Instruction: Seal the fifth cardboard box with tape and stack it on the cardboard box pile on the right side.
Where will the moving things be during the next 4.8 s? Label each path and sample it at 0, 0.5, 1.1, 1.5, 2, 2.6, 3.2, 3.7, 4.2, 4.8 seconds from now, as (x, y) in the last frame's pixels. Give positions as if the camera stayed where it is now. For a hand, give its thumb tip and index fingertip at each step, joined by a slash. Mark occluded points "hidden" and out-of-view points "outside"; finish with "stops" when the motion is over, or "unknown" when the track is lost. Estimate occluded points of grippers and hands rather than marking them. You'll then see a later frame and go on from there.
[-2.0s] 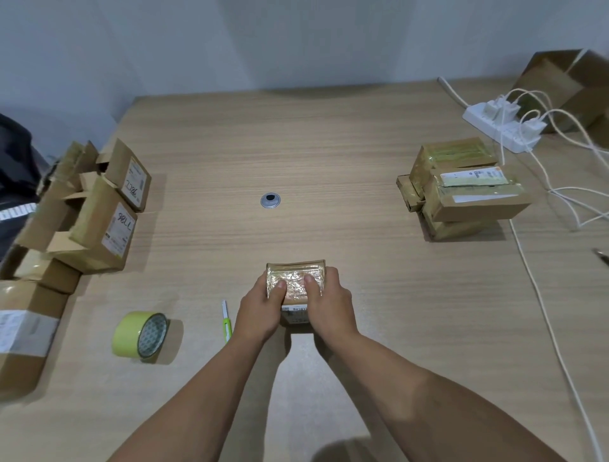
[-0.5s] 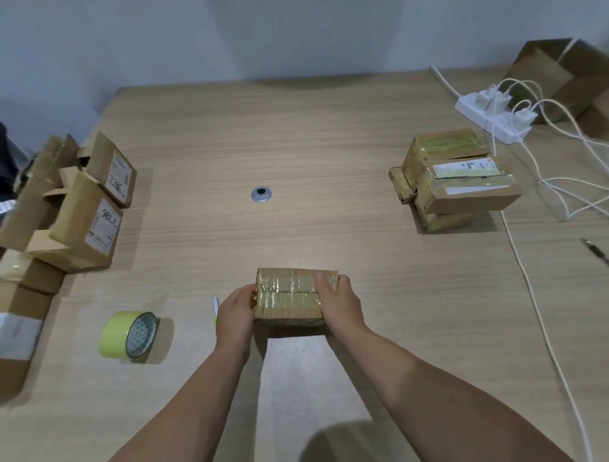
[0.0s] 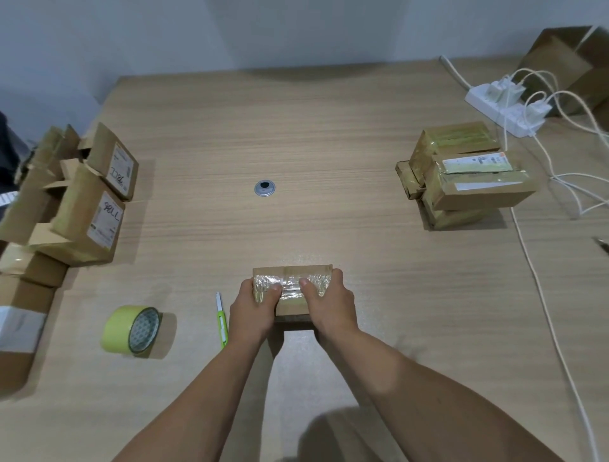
left hand: (275, 281)/(268, 282) (263, 284)/(274, 279) (265, 275)/(262, 293) (257, 279)/(264, 298) (249, 284)/(268, 292) (265, 268)/(276, 273) (261, 268)/(269, 288) (262, 270)/(271, 269) (265, 288)/(270, 266) (258, 276)/(268, 266)
right hand: (303, 277)/(327, 273) (318, 274)/(323, 286) (316, 268)/(323, 278) (330, 271)/(320, 290) (327, 265)/(330, 269) (300, 260)/(315, 248) (314, 260)/(306, 264) (321, 259)/(317, 252) (324, 261)/(312, 267) (323, 260)/(321, 256)

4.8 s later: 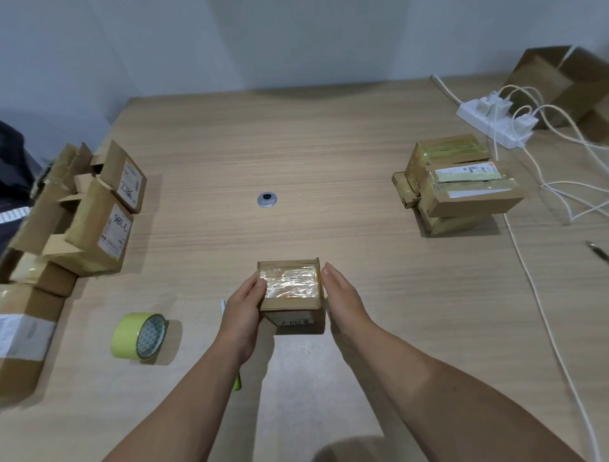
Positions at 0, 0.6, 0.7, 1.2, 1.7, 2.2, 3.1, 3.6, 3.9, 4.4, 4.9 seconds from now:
small taped cardboard box: (290, 291) (296, 296) (296, 295) (295, 302) (295, 304) (285, 311) (313, 293) (391, 280) (433, 268) (457, 250) (444, 240)
left hand: (262, 281)/(271, 271) (253, 281)/(265, 284) (260, 277)/(266, 280) (266, 285)/(273, 287) (258, 291)/(266, 291) (240, 301)/(263, 312) (271, 311)/(292, 286) (370, 283)/(375, 267) (422, 271)/(423, 254) (453, 247)/(461, 233) (441, 237)/(450, 220)
right hand: (324, 266)/(322, 262) (305, 269)/(321, 274) (310, 273)/(326, 275) (314, 276)/(327, 271) (335, 277)/(326, 277) (331, 286)/(316, 315) (351, 294)/(332, 293) (449, 276)/(427, 284) (500, 257)/(478, 270) (531, 232)/(494, 243) (515, 220)/(480, 233)

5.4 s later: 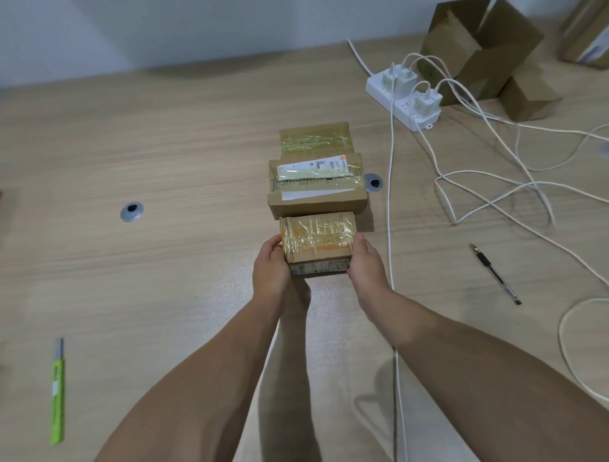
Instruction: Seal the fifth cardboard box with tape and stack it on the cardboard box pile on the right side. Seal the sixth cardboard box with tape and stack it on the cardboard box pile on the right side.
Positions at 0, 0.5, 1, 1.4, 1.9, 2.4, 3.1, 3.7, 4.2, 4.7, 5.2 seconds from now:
left hand: (278, 247)/(287, 234) (272, 245)/(283, 237) (246, 282)/(250, 272) (149, 348)/(159, 334) outside/(2, 419) outside outside outside outside outside outside
right hand: (360, 232)/(348, 235) (359, 232)/(350, 230) (342, 282)/(341, 288) (239, 314)/(247, 311) (74, 382)/(73, 413) outside outside outside outside outside outside

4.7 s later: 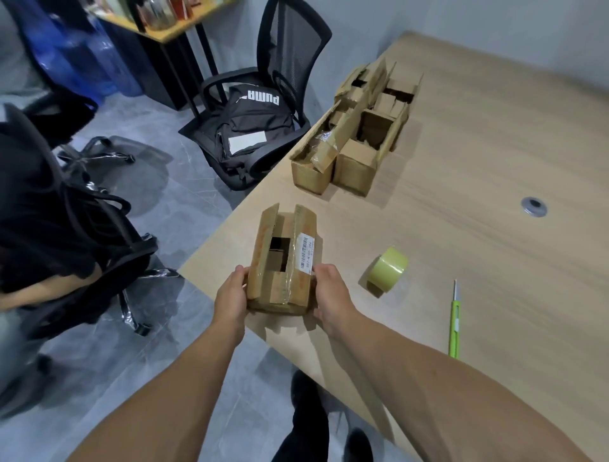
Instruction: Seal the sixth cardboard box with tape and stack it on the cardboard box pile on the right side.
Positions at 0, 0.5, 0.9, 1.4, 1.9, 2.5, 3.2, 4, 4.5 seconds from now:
long cardboard box with barcode label: (283, 260) (323, 334) (362, 364) (473, 360) (568, 340) (564, 323) (570, 334) (575, 348) (575, 345)
left hand: (238, 266)/(260, 268) (276, 349)/(298, 353) (323, 379)/(336, 381) (434, 361)/(445, 368) (536, 341)/(549, 352) (512, 309)/(514, 325) (505, 291)/(505, 300) (516, 286)/(524, 296) (498, 309)/(498, 311)
right hand: (313, 264)/(303, 270) (367, 337)/(350, 328) (410, 369)/(386, 361) (531, 381)/(498, 363) outside/(586, 335) outside/(606, 336) outside outside (602, 413)/(588, 428)

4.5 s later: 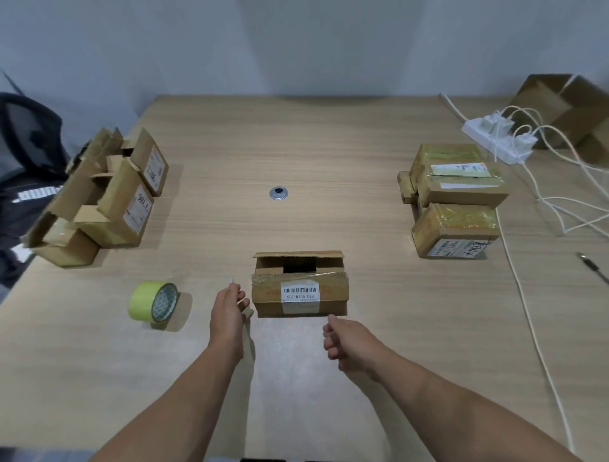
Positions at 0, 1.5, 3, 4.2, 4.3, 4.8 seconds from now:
long cardboard box with barcode label: (300, 284) (300, 284) (312, 279) (301, 301) (302, 301) (311, 299)
yellow-green tape roll: (153, 302) (162, 306) (199, 283) (303, 271) (307, 272) (315, 275)
left hand: (231, 285)/(241, 286) (151, 271)/(157, 281) (193, 251)/(199, 253) (331, 255)/(332, 261) (334, 258)/(336, 264) (340, 265)/(337, 266)
right hand: (330, 317)/(325, 334) (176, 281)/(177, 288) (245, 250)/(239, 241) (330, 274)/(338, 267) (338, 272)/(340, 265) (357, 256)/(349, 275)

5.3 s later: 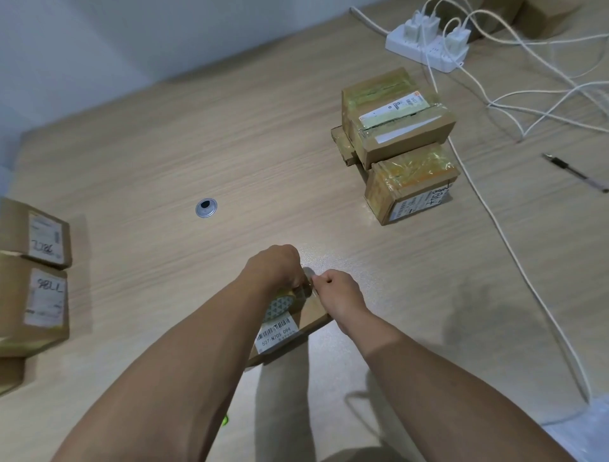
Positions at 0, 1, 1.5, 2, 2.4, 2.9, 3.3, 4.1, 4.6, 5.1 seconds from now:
long cardboard box with barcode label: (285, 325) (277, 329) (272, 336) (272, 319) (269, 319) (267, 319) (267, 320) (266, 321) (274, 307) (272, 299)
yellow-green tape roll: (281, 303) (263, 301) (252, 307) (231, 328) (212, 335) (196, 347) (181, 353) (190, 366) (167, 346) (176, 318)
left hand: (296, 283)/(291, 281) (253, 286)/(258, 299) (249, 297)/(240, 321) (232, 311)/(225, 334) (212, 321)/(203, 342) (183, 339)/(178, 357) (180, 336)/(164, 358) (200, 343)/(176, 369) (165, 328)/(169, 340) (155, 315)/(161, 316)
right hand: (313, 272)/(319, 293) (296, 269)/(277, 262) (276, 268)/(270, 271) (282, 267)/(279, 271) (283, 268)/(282, 274) (283, 267)/(284, 274) (284, 267)/(283, 272) (281, 270)/(280, 273) (300, 262)/(294, 266) (303, 265)/(303, 272)

